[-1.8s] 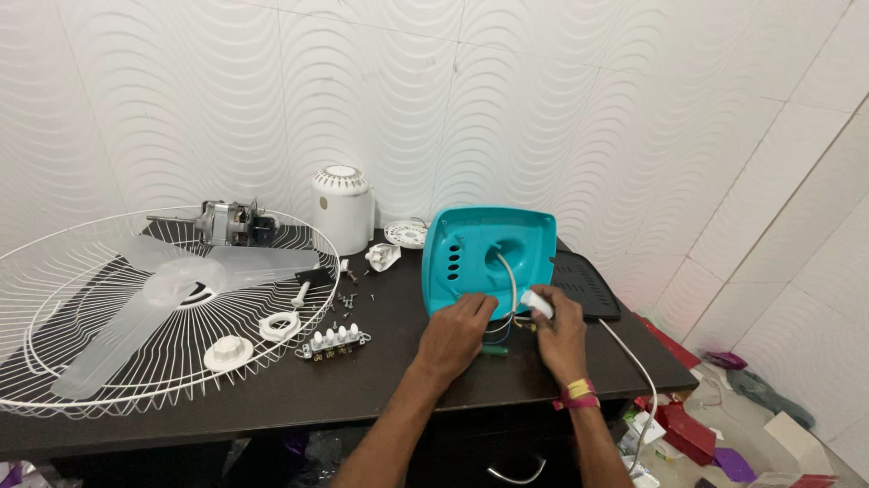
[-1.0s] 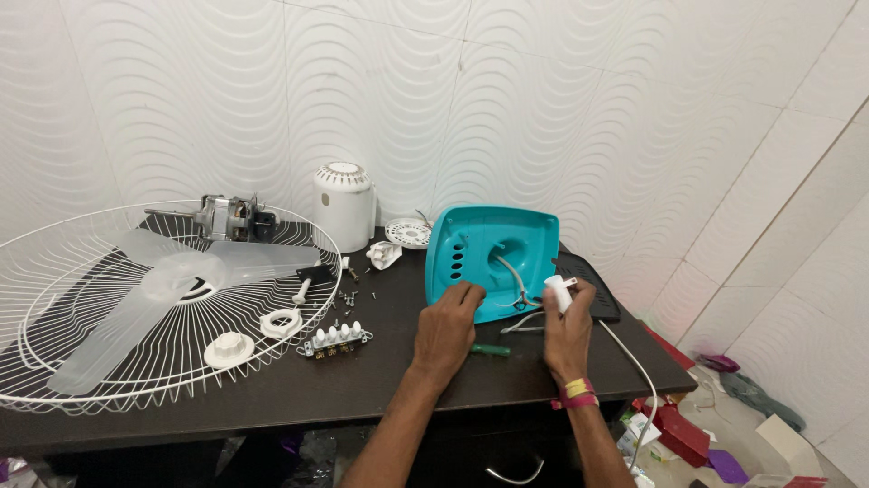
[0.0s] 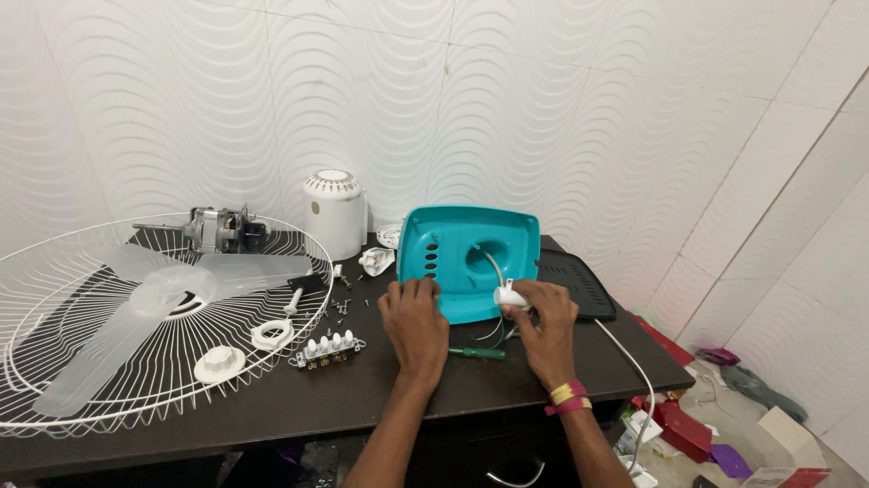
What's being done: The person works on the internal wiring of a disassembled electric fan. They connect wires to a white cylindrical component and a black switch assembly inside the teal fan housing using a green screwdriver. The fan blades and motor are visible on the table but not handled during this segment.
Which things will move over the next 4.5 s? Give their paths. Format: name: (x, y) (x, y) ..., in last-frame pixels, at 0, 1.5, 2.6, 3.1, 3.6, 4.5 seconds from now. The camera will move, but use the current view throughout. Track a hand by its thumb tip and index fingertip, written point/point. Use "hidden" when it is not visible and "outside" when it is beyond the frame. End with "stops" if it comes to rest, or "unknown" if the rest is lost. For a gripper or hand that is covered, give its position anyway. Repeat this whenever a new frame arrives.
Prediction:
white cylindrical capacitor: (511, 297) (490, 255) stops
left hand: (433, 296)/(435, 288) (478, 248)/(479, 241) (481, 250)/(478, 244) (482, 244)/(485, 238) stops
right hand: (501, 307)/(510, 289) (485, 262)/(501, 240) stops

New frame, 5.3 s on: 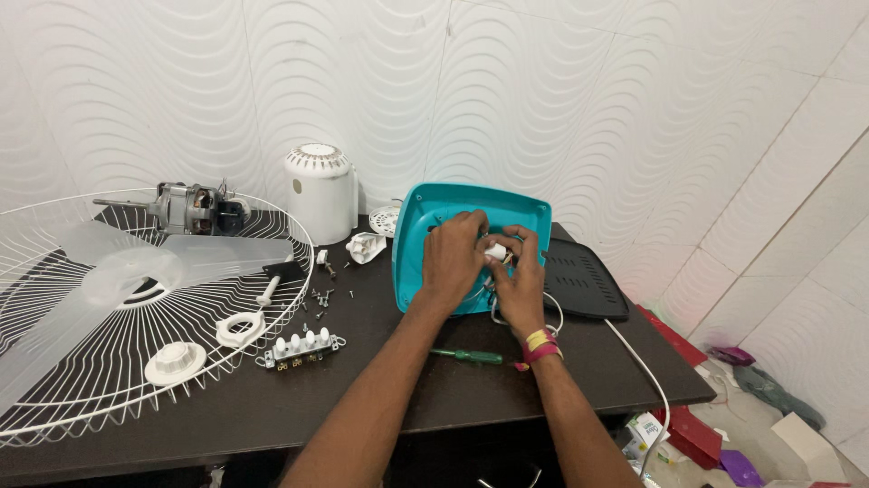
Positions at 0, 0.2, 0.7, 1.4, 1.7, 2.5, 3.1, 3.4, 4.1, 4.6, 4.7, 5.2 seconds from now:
green screwdriver: (466, 355) (466, 355) (466, 355) (466, 355) (466, 355) (466, 355) (466, 355) (466, 355) (466, 355) (469, 357) (468, 354) (530, 311)
left hand: (488, 239)/(481, 230) (486, 235)/(485, 233) (492, 238)/(479, 225) (489, 241)/(483, 224) (486, 235)/(483, 233) (485, 230)/(482, 229) (476, 250)/(489, 214) (471, 267)/(474, 232) (478, 270)/(471, 244) (461, 275)/(470, 241) (453, 290)/(480, 242) (454, 297)/(483, 244)
right hand: (489, 261)/(508, 234) (486, 254)/(508, 228) (487, 257)/(508, 230) (486, 256)/(508, 232) (487, 256)/(509, 233) (487, 256)/(510, 233) (485, 259)/(510, 236) (497, 251)/(510, 240) (515, 266)/(520, 262) (464, 377)/(475, 352) (474, 362)/(485, 350) (530, 312)/(535, 308)

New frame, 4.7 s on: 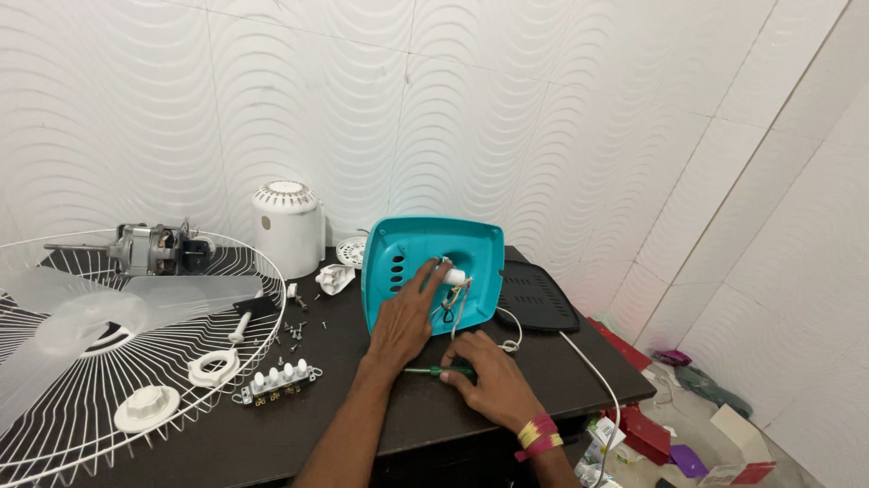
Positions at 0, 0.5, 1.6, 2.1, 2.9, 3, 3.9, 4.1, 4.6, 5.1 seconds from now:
green screwdriver: (436, 370) (490, 326) (481, 277) (480, 274) (479, 275) (480, 275) (473, 273) (470, 272) (468, 270) (466, 279)
right hand: (442, 377)/(451, 365) (491, 327)/(495, 322) (487, 279)/(494, 276) (487, 281)/(494, 275) (485, 280)/(492, 276) (484, 280)/(491, 276) (478, 281)/(492, 258) (475, 280)/(480, 263) (482, 281)/(489, 260) (469, 280)/(480, 285)

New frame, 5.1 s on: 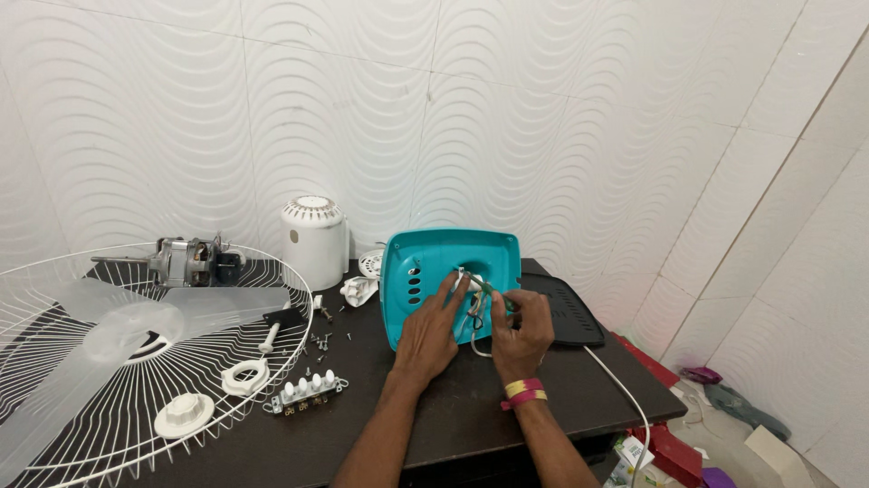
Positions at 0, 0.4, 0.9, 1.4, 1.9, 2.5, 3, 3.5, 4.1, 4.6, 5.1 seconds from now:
green screwdriver: (490, 290) (489, 286) (487, 282) (479, 282) (481, 275) (474, 274) stops
right hand: (494, 291)/(504, 297) (488, 293)/(496, 279) (494, 288)/(499, 279) (476, 288)/(489, 281) (484, 267)/(506, 284) (477, 274)/(499, 294) (472, 282)/(484, 280) (476, 285)/(483, 267) (470, 292)/(481, 278) (473, 295)/(488, 285) (477, 274)/(480, 295)

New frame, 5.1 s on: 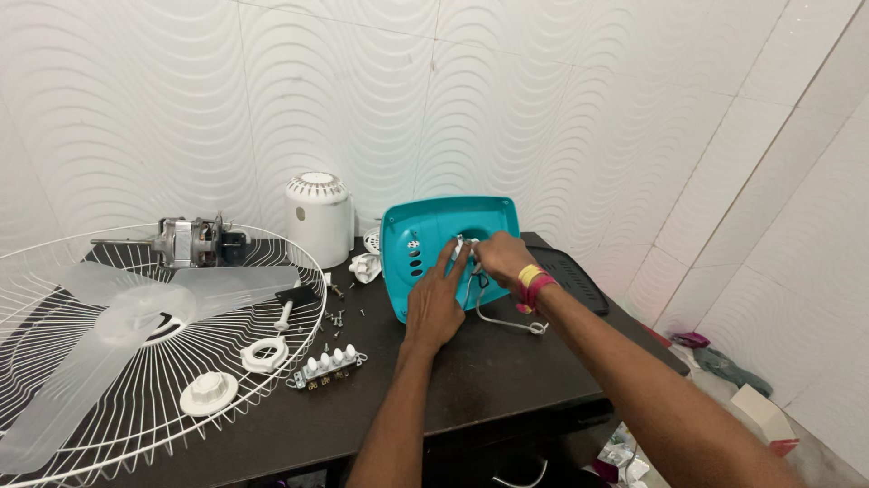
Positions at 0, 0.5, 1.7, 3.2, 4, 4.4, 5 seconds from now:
green screwdriver: (472, 244) (475, 245) (481, 254) (501, 272) (522, 280) (497, 287) (477, 290)
left hand: (444, 303)/(466, 244) (443, 306)/(467, 249) (440, 305)/(467, 248) (442, 299)/(452, 253) (445, 282)/(447, 250) (436, 275)/(438, 265) (451, 303)/(447, 293)
right hand: (481, 247)/(483, 268) (480, 272)/(497, 270) (486, 250)/(481, 269) (489, 271)/(498, 268) (513, 273)/(518, 276) (483, 282)/(482, 286) (468, 299)/(468, 275)

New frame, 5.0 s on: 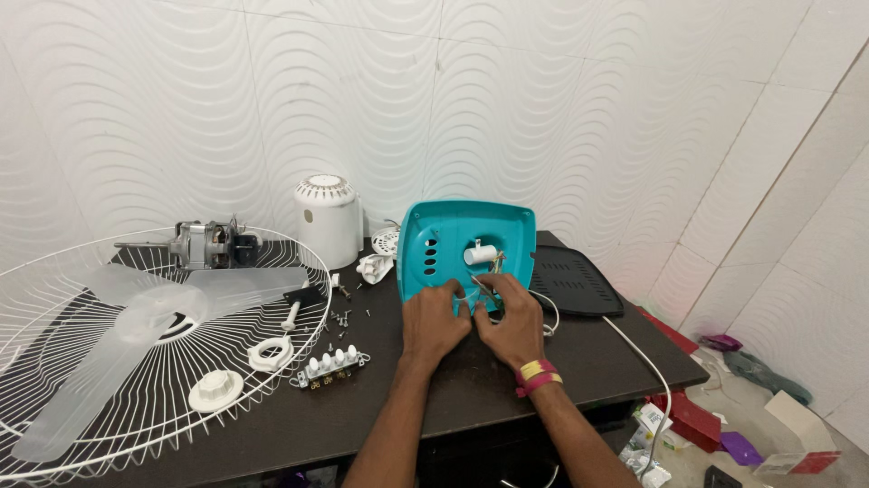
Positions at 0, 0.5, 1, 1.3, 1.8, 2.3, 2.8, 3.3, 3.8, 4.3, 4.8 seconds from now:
black switch assembly with white buttons: (331, 367) (331, 367) (331, 367) (331, 367) (331, 367) (351, 340) (372, 313) (447, 295) (439, 293) (444, 291) (445, 288)
left hand: (464, 305)/(459, 295) (459, 298)/(455, 295) (457, 290)/(451, 298) (457, 291)/(451, 304) (462, 288)/(453, 313) (376, 361)/(357, 331) (375, 329)/(358, 319) (446, 283)/(457, 286) (449, 296)/(449, 270) (457, 299)/(450, 265) (458, 299)/(452, 265)

